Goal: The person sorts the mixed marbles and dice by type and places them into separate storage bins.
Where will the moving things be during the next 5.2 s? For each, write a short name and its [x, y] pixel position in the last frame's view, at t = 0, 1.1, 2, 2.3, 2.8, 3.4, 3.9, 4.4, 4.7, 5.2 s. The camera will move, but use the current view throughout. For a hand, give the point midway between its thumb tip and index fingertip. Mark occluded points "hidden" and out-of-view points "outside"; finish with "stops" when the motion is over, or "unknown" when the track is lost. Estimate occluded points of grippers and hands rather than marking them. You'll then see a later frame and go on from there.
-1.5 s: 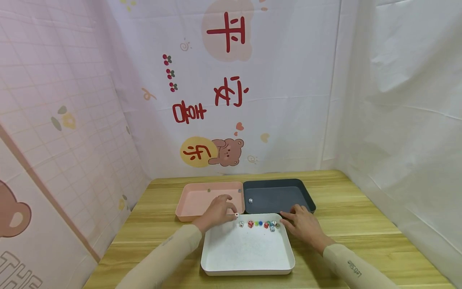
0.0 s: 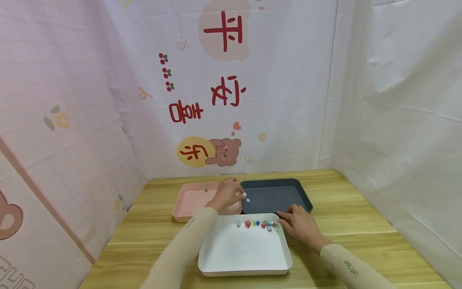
small white die: [244, 194] [252, 199] [249, 204] stops
left hand: [245, 197] [253, 202] [246, 200] [242, 199] [234, 203] [215, 208] [207, 220] [205, 228] stops

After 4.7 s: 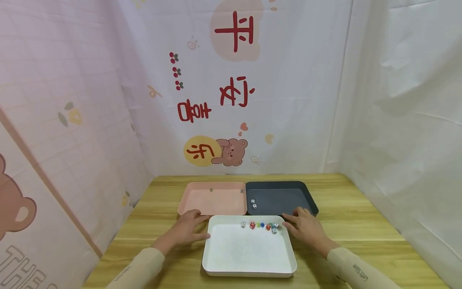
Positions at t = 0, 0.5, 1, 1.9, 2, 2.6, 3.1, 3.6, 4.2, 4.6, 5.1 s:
white die: [243, 225] [243, 225] [243, 225] [243, 225] [243, 225] [243, 226] [244, 225] [246, 218] [258, 206] [267, 199] [270, 200]
right hand: [285, 221] [285, 221] [285, 221] [248, 221] [247, 223] [245, 229] [242, 231] [246, 222] [259, 209] [269, 202] [271, 202]

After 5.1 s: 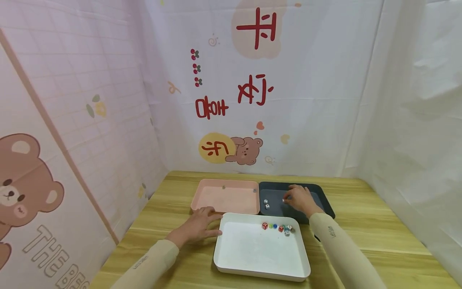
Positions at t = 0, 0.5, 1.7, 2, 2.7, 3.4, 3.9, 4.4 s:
right hand: [285, 203] [284, 205] [283, 203] [279, 206] [272, 225] [267, 228] stops

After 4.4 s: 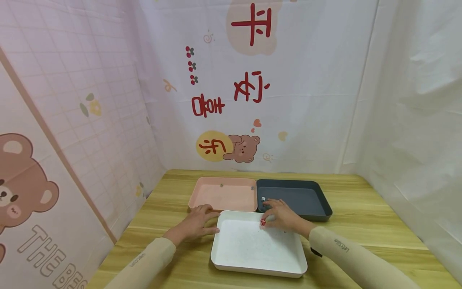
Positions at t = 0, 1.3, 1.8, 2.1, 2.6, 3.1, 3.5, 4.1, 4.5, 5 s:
red die: [263, 222] [291, 192] [288, 200] [287, 200] [283, 202] stops
right hand: [265, 225] [292, 195] [290, 203] [288, 203] [287, 201] [288, 201] [287, 201] [286, 200] [282, 203] [280, 205]

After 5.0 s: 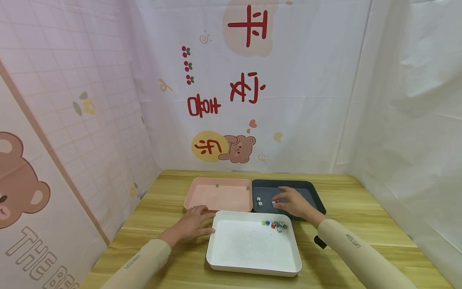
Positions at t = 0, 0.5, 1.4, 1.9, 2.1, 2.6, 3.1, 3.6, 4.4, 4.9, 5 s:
white die: [279, 229] [279, 229] [279, 229] [279, 231] [278, 231] [277, 224] [280, 212] [286, 202] stops
right hand: [275, 205] [276, 216] [283, 233] [282, 234] [282, 234] [280, 227] [283, 215] [288, 206] stops

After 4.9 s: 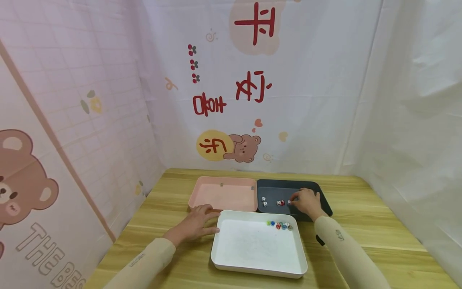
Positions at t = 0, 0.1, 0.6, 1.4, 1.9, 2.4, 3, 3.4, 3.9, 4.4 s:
blue-gray glass marble: [284, 227] [284, 227] [284, 227] [284, 227] [284, 227] [284, 227] [284, 227] [283, 226] [278, 218] [254, 200]
right hand: [292, 204] [291, 204] [289, 204] [289, 203] [290, 202] [286, 202] [285, 225] [286, 231] [280, 221] [255, 202]

